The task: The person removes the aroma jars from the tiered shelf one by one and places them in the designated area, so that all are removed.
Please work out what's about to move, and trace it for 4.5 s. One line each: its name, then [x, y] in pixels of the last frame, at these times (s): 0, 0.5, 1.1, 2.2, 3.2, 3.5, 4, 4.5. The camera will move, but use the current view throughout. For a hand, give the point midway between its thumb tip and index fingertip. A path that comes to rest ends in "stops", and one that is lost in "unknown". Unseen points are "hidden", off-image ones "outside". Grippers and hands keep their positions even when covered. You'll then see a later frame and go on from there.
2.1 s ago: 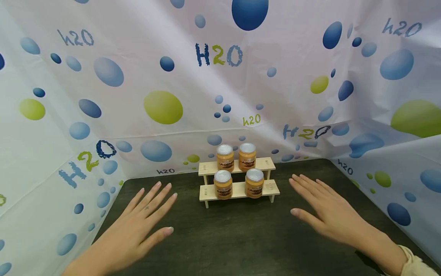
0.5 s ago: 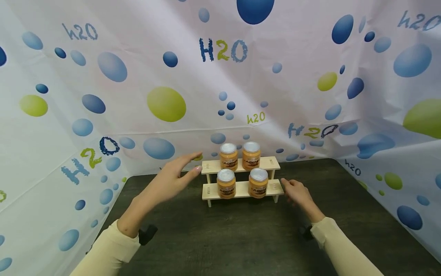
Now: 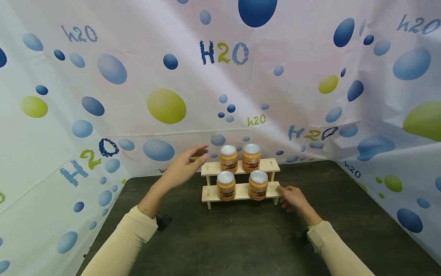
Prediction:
left hand: [208, 151] [216, 145] [225, 150] [230, 152] [231, 153] [231, 153] [231, 152] [231, 150]

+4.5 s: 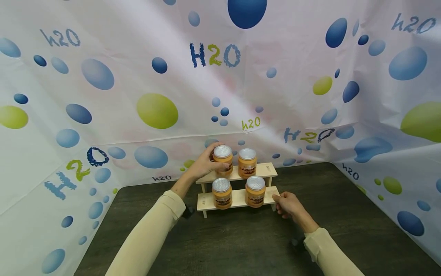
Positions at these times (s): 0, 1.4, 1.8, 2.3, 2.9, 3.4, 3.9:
orange aroma jar with silver lid: [223, 161] [219, 155] [214, 155] [208, 155] [200, 160] [194, 161] [186, 163]
left hand: [225, 154] [222, 149] [216, 148] [210, 148] [203, 153] [196, 154] [188, 155]

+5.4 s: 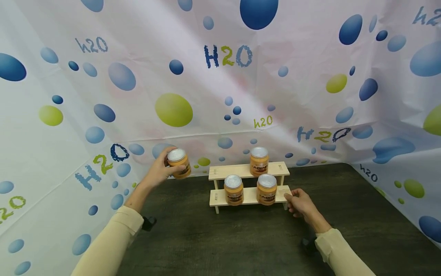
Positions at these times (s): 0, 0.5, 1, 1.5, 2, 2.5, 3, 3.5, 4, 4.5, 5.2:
orange aroma jar with silver lid: [179, 163] [181, 169] [182, 172] [183, 176] [185, 178] [186, 180] [187, 183] [189, 186] [189, 187] stops
left hand: [180, 157] [181, 162] [182, 166] [183, 169] [185, 172] [186, 174] [188, 177] [189, 180] [190, 181] stops

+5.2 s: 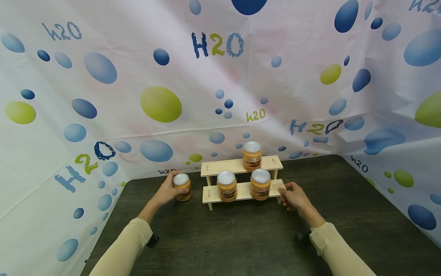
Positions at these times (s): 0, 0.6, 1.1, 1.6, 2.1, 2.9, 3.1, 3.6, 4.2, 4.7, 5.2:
left hand: [183, 181] [184, 181] [184, 182] [184, 181] [182, 169] [205, 147] [212, 145] unknown

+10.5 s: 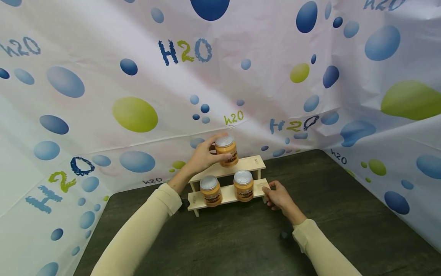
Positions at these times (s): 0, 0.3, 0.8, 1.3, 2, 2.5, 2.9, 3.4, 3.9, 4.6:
orange aroma jar with silver lid: [227, 151] [224, 150] [221, 151] [219, 150] [208, 149] [201, 148] [198, 148] [193, 149] [187, 150] [180, 152]
left hand: [228, 144] [225, 144] [222, 144] [219, 143] [208, 142] [201, 142] [198, 141] [193, 142] [187, 143] [180, 145]

